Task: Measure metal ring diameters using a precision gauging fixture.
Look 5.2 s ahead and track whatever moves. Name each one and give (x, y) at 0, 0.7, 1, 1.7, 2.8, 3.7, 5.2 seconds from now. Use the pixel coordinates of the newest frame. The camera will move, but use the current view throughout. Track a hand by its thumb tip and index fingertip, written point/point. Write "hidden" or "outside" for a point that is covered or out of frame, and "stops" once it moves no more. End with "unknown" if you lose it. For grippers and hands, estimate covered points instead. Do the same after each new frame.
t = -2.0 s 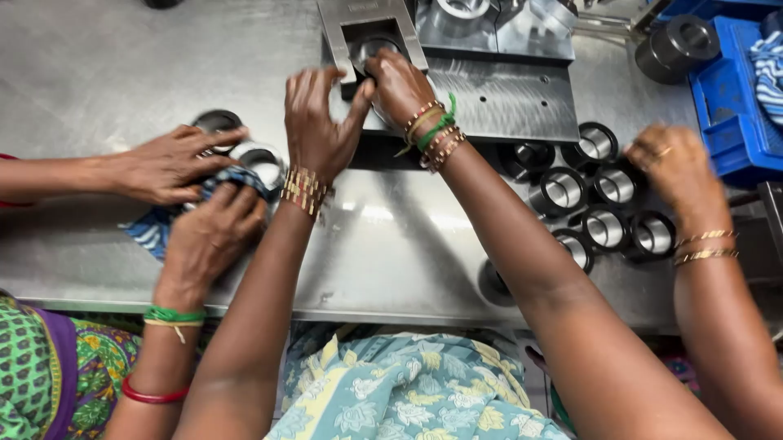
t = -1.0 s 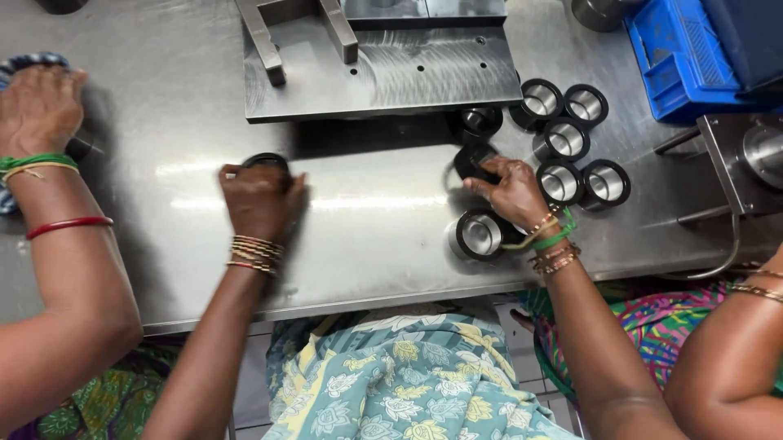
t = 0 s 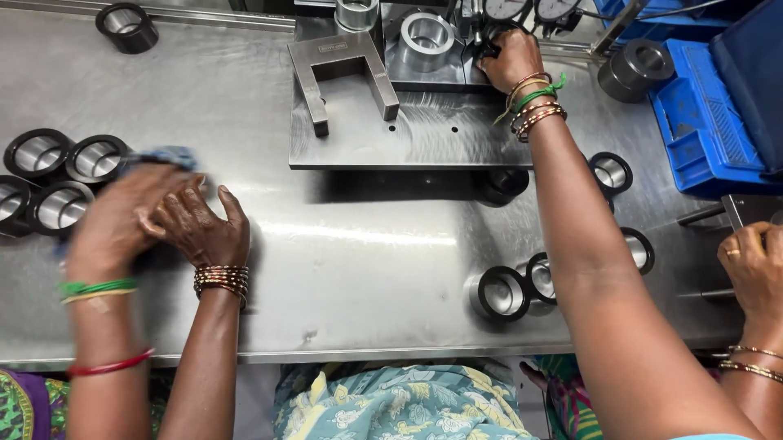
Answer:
black metal ring: (499, 44) (354, 139) (343, 102) (367, 105) (211, 181) (197, 185) (207, 185)
black metal ring: (502, 183) (502, 183) (502, 183) (509, 179) (500, 60) (380, 127) (385, 224)
left hand: (219, 193)/(204, 184) (229, 200)/(216, 197) (282, 188)/(265, 177) (406, 119)/(376, 113) (258, 199)/(221, 169) (254, 195)/(212, 169) (409, 243)/(389, 246)
right hand: (480, 59)/(493, 37) (361, 167)/(366, 140) (343, 132)/(347, 106) (477, 196)/(501, 168) (477, 84)/(492, 67) (376, 165)/(380, 141) (480, 290)/(503, 281)

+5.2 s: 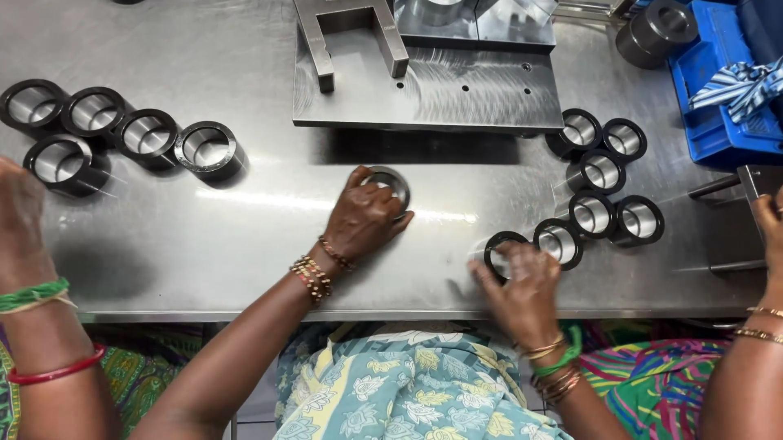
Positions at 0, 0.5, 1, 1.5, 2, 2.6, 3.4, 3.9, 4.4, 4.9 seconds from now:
black metal ring: (384, 191) (262, 144) (265, 132) stops
black metal ring: (505, 254) (486, 206) (514, 16) outside (377, 86) (351, 38) (313, 195) (189, 199) (195, 188) (193, 192)
black metal ring: (577, 131) (577, 131) hidden hidden hidden hidden (429, 151) (454, 87) (515, 4) outside
left hand: (408, 212)/(388, 215) (305, 163)/(280, 164) (300, 142)/(278, 148) (297, 141)/(277, 143) (299, 147)/(280, 145) (319, 78)/(302, 81) (357, 205)/(334, 217) (239, 197)/(217, 208) (241, 185)/(219, 202) (238, 185)/(218, 207)
right hand: (479, 262)/(503, 253) (477, 223)/(487, 211) (492, 42)/(510, 24) (487, 13)/outside (370, 127)/(378, 104) (346, 79)/(349, 46) (415, 174)/(424, 160) (443, 125)/(450, 100) (493, 30)/(509, 12) (486, 12)/outside

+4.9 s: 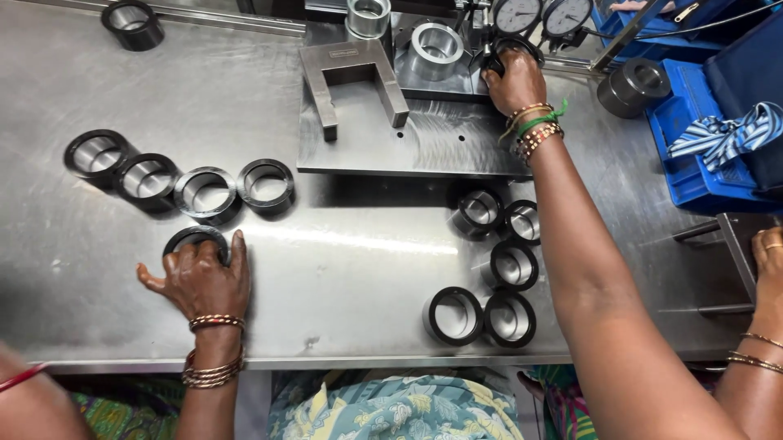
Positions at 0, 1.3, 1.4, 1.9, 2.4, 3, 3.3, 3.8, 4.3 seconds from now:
black metal ring: (196, 248) (161, 275) stops
black metal ring: (511, 56) (365, 92) (375, 106) (304, 246) (232, 228) (234, 226) (237, 226) (227, 230) (217, 237)
black metal ring: (478, 210) (478, 210) (478, 210) (474, 224) (471, 141) (504, 59) (504, 67) (361, 149) (340, 103)
left hand: (240, 236)/(217, 258) (397, 106)/(374, 83) (408, 127)/(383, 111) (343, 261)/(322, 266) (275, 240)/(241, 245) (273, 231)/(244, 243) (275, 232)/(245, 240) (265, 229)/(238, 242) (322, 163)/(295, 155)
right hand: (486, 75)/(501, 61) (370, 201)/(374, 161) (402, 228)/(409, 190) (451, 232)/(464, 221) (457, 165)/(471, 142) (486, 77)/(501, 57) (483, 88)/(499, 68) (362, 175)/(374, 150) (339, 132)/(346, 110)

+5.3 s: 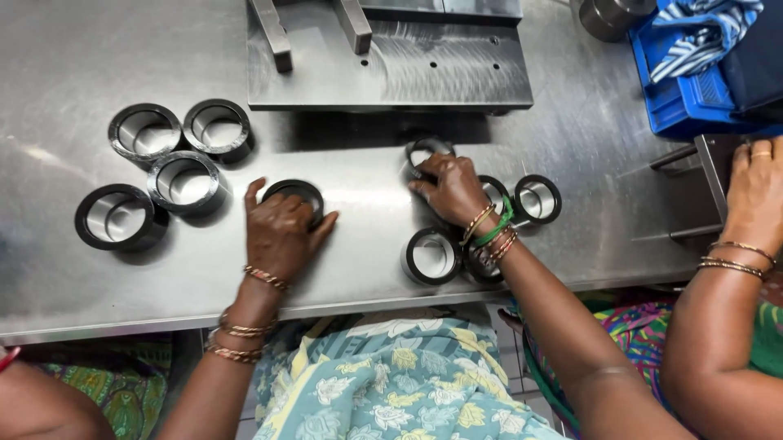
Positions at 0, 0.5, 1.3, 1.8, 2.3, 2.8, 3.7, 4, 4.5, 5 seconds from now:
black metal ring: (291, 205) (246, 210) (245, 201) (241, 203) (255, 229) (251, 227) (245, 224) hidden hidden hidden
black metal ring: (429, 158) (462, 43) outside (383, 59) (335, 54) (348, 32) (338, 19) (344, 40) (353, 165) (196, 158)
black metal ring: hidden hidden hidden hidden hidden (549, 100) (549, 100) (527, 119) (545, 110) (525, 19)
left hand: (337, 214)/(312, 228) (290, 215)/(265, 226) (290, 209)/(267, 220) (293, 208)/(270, 217) (221, 221)/(239, 201) (308, 168)/(288, 146) (395, 61)/(345, 3) (391, 63)/(352, 56) (389, 178)/(356, 190) (248, 173)/(220, 181)
right hand: (413, 185)/(422, 166) (449, 79)/(461, 56) outside (375, 98)/(381, 77) (331, 91)/(324, 73) (322, 64)/(319, 54) (519, 116)/(523, 103) (509, 141)/(527, 123) (533, 112)/(533, 104) (499, 41)/(529, 21)

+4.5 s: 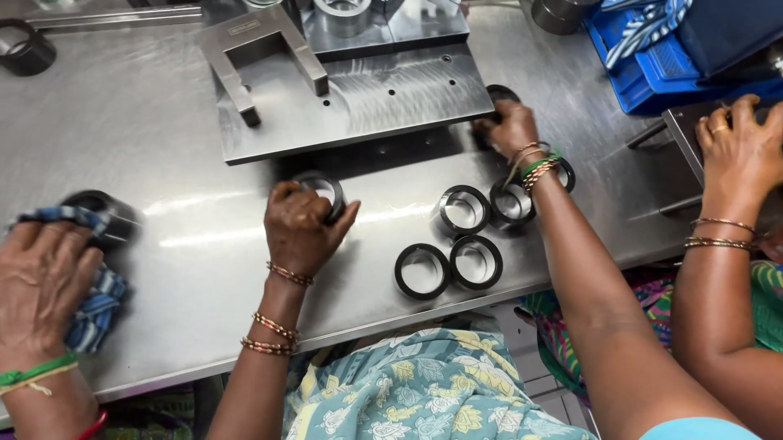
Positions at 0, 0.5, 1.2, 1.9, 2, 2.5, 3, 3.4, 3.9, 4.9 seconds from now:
black metal ring: (316, 197) (179, 219) (97, 229) (21, 286) stops
black metal ring: (495, 108) (452, 32) (419, 1) (312, 119) (297, 113) (269, 83) (293, 151) (313, 209) (153, 249) (134, 235)
black metal ring: (464, 209) (464, 209) (464, 209) (464, 209) (464, 209) (464, 209) (464, 202) (437, 194) (423, 121) outside
left hand: (354, 202)/(327, 219) (227, 223)/(203, 236) (173, 219)/(134, 216) (168, 223)/(151, 226) (168, 221)/(154, 229) (275, 123)/(251, 116) unknown
right hand: (485, 111)/(484, 104) (432, 57)/(456, 33) (397, 24)/(410, 8) (311, 157)/(316, 130) (293, 151)/(300, 127) (275, 132)/(265, 92) (441, 243)/(445, 214) (421, 229)/(431, 215) (412, 160)/(417, 132) (405, 15)/outside

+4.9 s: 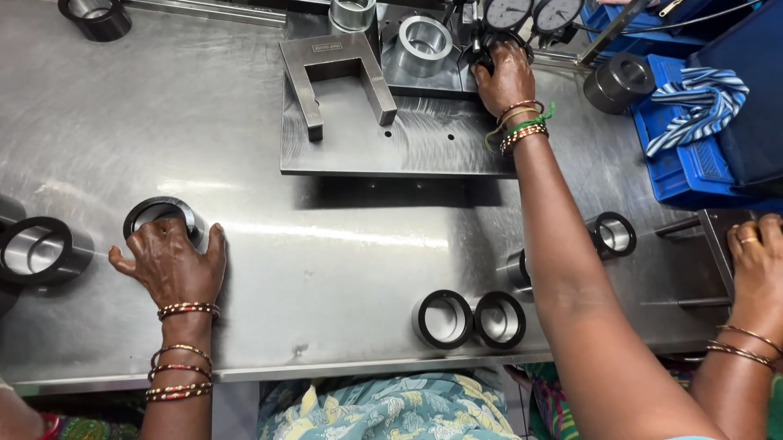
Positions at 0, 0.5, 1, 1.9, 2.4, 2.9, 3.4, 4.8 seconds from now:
black metal ring: (499, 51) (436, 145) (344, 110) (354, 99) (360, 92) hidden hidden (147, 315)
black metal ring: (444, 319) (444, 319) (444, 319) (444, 319) (444, 319) (458, 300) (484, 252) (496, 71)
right hand: (478, 67)/(492, 48) (426, 172)/(439, 147) (333, 149)/(342, 122) (336, 129)/(349, 106) (427, 285)/(434, 233) (467, 290)/(496, 255) (489, 254)/(506, 239) (472, 90)/(495, 71)

